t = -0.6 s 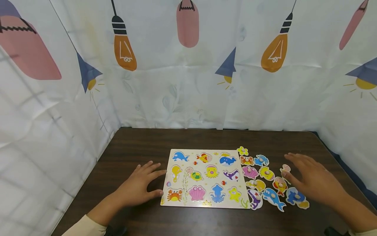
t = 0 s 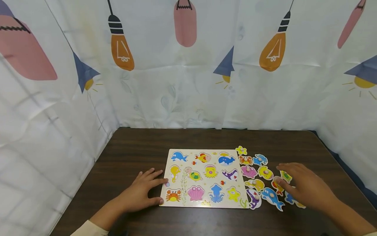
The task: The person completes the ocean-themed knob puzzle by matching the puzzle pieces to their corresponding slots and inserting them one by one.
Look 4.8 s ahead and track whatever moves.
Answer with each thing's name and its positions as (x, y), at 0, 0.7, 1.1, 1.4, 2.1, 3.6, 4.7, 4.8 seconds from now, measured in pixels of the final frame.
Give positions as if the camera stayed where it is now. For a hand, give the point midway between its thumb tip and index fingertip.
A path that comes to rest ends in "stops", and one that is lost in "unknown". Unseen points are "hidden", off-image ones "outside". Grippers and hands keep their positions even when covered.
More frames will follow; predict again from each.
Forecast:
light blue dolphin puzzle piece: (271, 197) (271, 197) (269, 195) (271, 194) (267, 179) (236, 163) (222, 160) (220, 160)
right hand: (272, 177) (266, 200) (266, 202) (268, 200) (261, 185) (231, 169) (214, 165) (212, 165)

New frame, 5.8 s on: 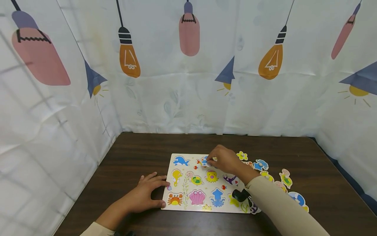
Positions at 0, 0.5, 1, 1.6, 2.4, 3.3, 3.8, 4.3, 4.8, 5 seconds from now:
light blue dolphin puzzle piece: (209, 161) (203, 162) (197, 161) (193, 161) (187, 161) (180, 162) stops
right hand: (202, 165) (197, 165) (190, 164) (186, 163) (180, 163) (174, 163) (171, 163) (171, 163) (180, 164) (184, 166)

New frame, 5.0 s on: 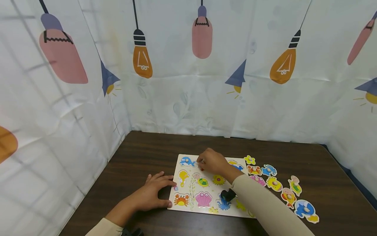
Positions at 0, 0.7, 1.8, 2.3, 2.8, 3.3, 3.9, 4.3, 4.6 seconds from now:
right hand: (191, 166) (206, 173) (233, 179) (244, 181) (257, 184) (269, 187) (281, 193) (283, 199) (283, 201)

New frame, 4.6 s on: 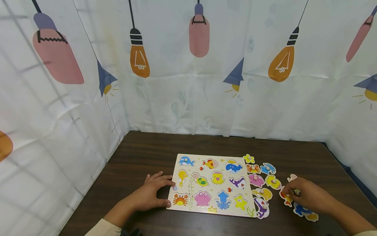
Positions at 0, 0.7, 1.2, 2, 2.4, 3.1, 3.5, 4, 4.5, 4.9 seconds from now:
orange and yellow fish puzzle piece: (287, 194) (280, 187) (272, 181) (259, 174) (253, 171) (241, 166) (237, 165) (231, 164) (227, 164) (223, 164)
right hand: (283, 200) (278, 194) (269, 187) (256, 180) (249, 176) (237, 171) (232, 169) (226, 167) (221, 167) (218, 166)

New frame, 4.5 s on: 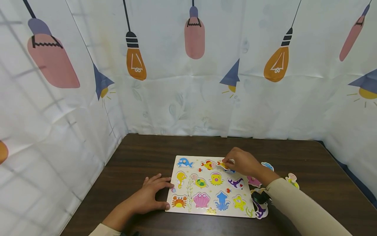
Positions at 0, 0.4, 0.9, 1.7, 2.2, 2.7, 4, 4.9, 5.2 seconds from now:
orange and yellow fish puzzle piece: (225, 165) (221, 164) (217, 164) (211, 165) stops
right hand: (219, 168) (216, 167) (212, 166) (206, 167) (203, 167) (202, 167) (229, 175) (254, 182) (261, 184)

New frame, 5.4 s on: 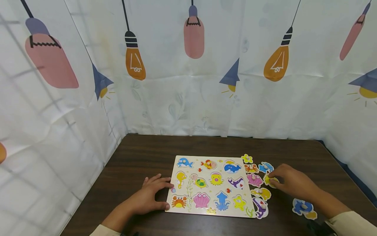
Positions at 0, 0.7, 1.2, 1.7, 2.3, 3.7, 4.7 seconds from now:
blue whale puzzle piece with yellow spout: (303, 207) (303, 207) (303, 207) (299, 204) (288, 198) (261, 178) (246, 173)
right hand: (266, 185) (283, 193) (295, 203) (293, 205) (287, 203) (258, 183) (243, 176)

